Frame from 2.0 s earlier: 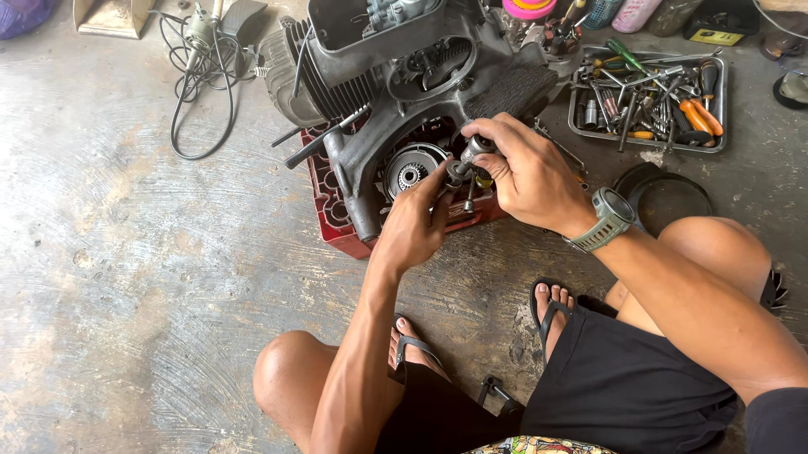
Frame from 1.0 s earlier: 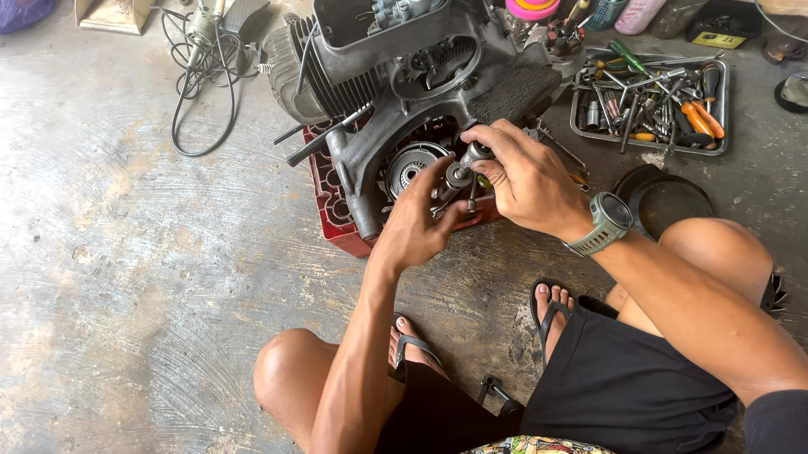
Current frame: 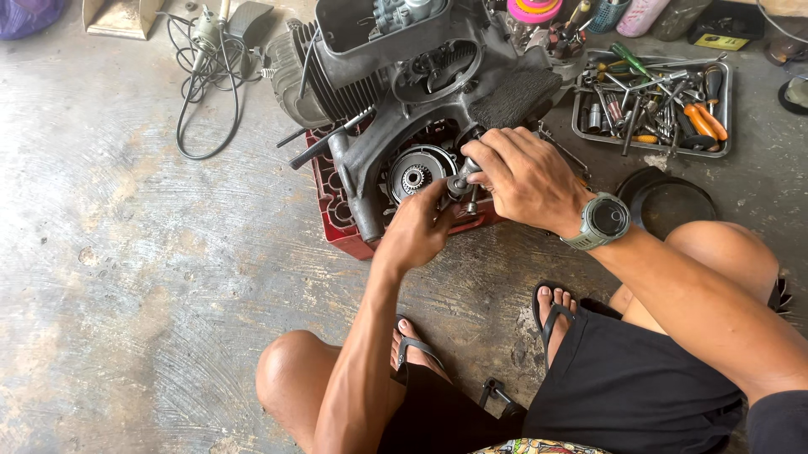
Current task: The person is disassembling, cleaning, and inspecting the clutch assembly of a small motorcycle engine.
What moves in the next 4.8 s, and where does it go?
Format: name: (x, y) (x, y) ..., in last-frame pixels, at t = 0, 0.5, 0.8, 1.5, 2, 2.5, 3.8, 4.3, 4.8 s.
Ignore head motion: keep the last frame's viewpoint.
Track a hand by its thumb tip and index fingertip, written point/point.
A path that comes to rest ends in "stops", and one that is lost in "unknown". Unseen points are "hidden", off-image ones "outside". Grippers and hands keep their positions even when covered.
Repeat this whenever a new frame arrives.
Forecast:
left hand: (454, 212)/(459, 187) (473, 208)/(453, 181) (466, 205)/(454, 183) (467, 204)/(446, 186) (463, 204)/(450, 189) (462, 201)/(451, 184) stops

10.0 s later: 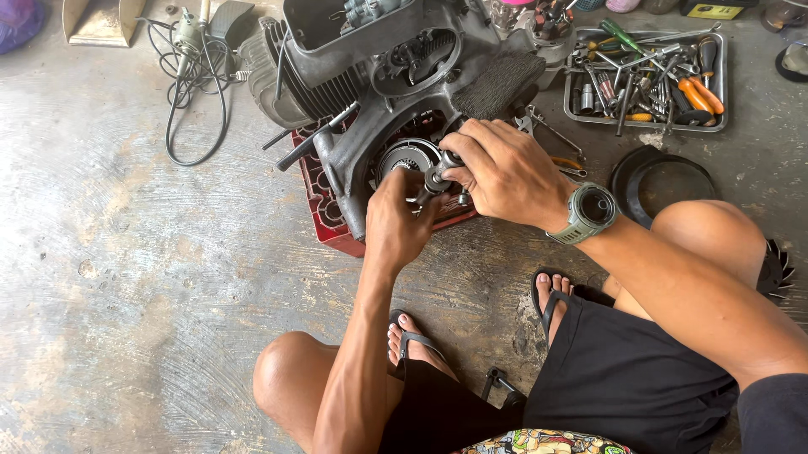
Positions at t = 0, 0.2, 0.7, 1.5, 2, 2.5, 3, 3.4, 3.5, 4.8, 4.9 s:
left hand: (446, 198)/(425, 179) (441, 193)/(433, 161) (449, 198)/(427, 178) (439, 199)/(429, 176) (435, 197)/(425, 176) (432, 198)/(423, 177) (432, 199)/(422, 178) (434, 200)/(424, 179) (433, 198)/(422, 178) (425, 197)/(415, 177) (424, 194)/(414, 174)
right hand: (438, 175)/(442, 146) (438, 174)/(445, 146) (444, 173)/(448, 147) (465, 192)/(448, 143) (456, 182)/(451, 153) (461, 194)/(453, 153) (460, 194)/(450, 154) (456, 184)/(452, 164) (459, 190)/(454, 164) (442, 172)/(446, 168) (441, 189)/(434, 154)

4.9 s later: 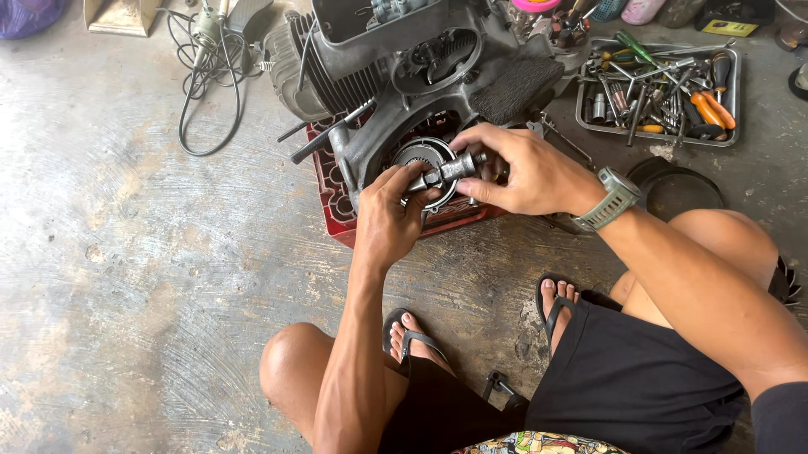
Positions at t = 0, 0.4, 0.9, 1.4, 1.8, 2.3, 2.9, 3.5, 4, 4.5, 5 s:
metal clutch puller tool: (446, 173) (442, 173) (399, 162) (364, 177) (308, 197) hidden hidden hidden hidden hidden hidden
round metal clutch assembly: (423, 163) (423, 163) (423, 163) (423, 163) (423, 163) (423, 163) (423, 163) (423, 163) (423, 163) (382, 181) (376, 184)
left hand: (440, 190)/(431, 170) (440, 189)/(431, 168) (392, 180)/(385, 150) (362, 192)/(348, 161) (314, 200)/(305, 185) (335, 198)/(335, 186) (341, 204)/(340, 184) (367, 181)/(362, 152) (342, 164)/(341, 149) (383, 159)/(386, 154) (374, 164)/(377, 161)
right hand: (458, 185)/(452, 151) (458, 160)/(459, 157) (429, 164)/(415, 148) (402, 179)/(386, 170) (367, 192)/(355, 178) (402, 188)/(391, 174) (416, 183)/(406, 171) (438, 168)/(428, 155) (440, 163)/(431, 154) (420, 187)/(417, 160) (425, 183)/(427, 158)

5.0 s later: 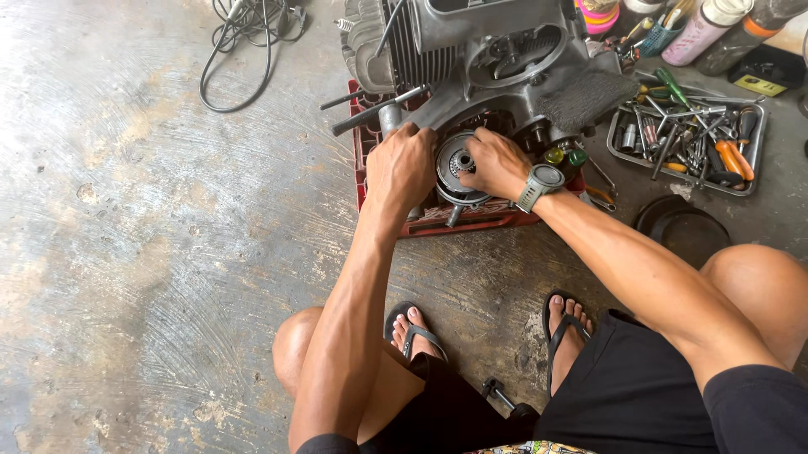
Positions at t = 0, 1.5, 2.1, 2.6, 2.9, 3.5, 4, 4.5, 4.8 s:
round metal clutch assembly: (461, 164) (491, 134) (502, 148) (516, 150) (520, 151) (534, 149) (562, 115) (576, 122) (587, 121)
dark gray rag: (586, 100) (584, 90) (544, 106) (538, 113) (543, 113) (577, 84) (591, 101) (585, 122) (581, 127)
left hand: (428, 148)/(431, 146) (429, 113)/(484, 114) (450, 114)/(503, 117) (465, 104)/(524, 125) (470, 100)/(527, 120) (465, 111)/(518, 127) (541, 158)/(493, 71) (559, 171)/(534, 86) (561, 185)/(535, 87)
right hand: (464, 179)/(470, 154) (559, 136)/(559, 95) (509, 153)/(496, 129) (499, 187)/(490, 160) (496, 194)/(490, 166) (581, 78)/(566, 70) (624, 86)/(600, 97) (635, 102)/(563, 101) (569, 138)/(551, 97)

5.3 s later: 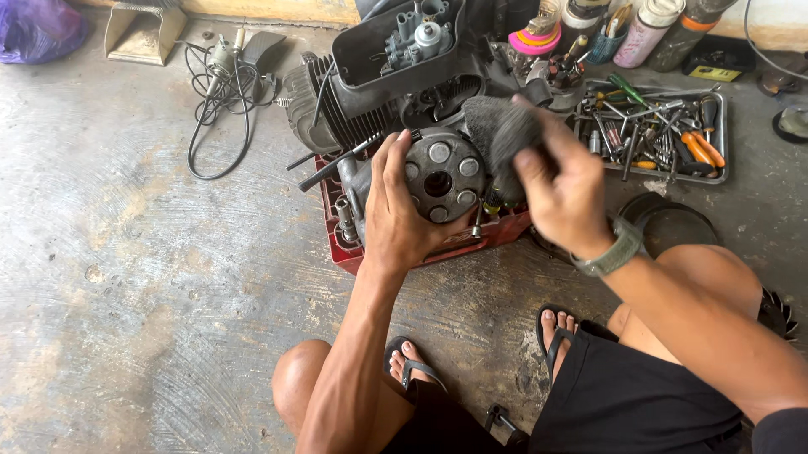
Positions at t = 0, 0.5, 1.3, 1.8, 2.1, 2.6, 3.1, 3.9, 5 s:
round metal clutch assembly: (441, 178) (435, 178) (444, 188) (455, 190) (462, 199) (464, 210) (475, 205) (466, 199) (451, 212)
dark gray rag: (502, 139) (499, 134) (473, 162) (485, 150) (491, 142) (470, 168) (533, 128) (497, 166) (456, 177)
left hand: (472, 207)/(400, 134) (461, 207)/(395, 135) (471, 217)/(417, 144) (476, 221)/(426, 148) (476, 229)/(437, 155) (486, 237)/(447, 156) (489, 227)/(457, 169) (499, 245)/(439, 150) (461, 217)/(443, 194)
right hand: (520, 148)/(517, 102) (505, 143)/(508, 114) (467, 184)/(475, 124) (475, 180)/(463, 138) (487, 148)/(476, 150) (464, 171)/(458, 148) (549, 114)/(515, 120) (493, 167)/(484, 133) (445, 184)/(444, 168)

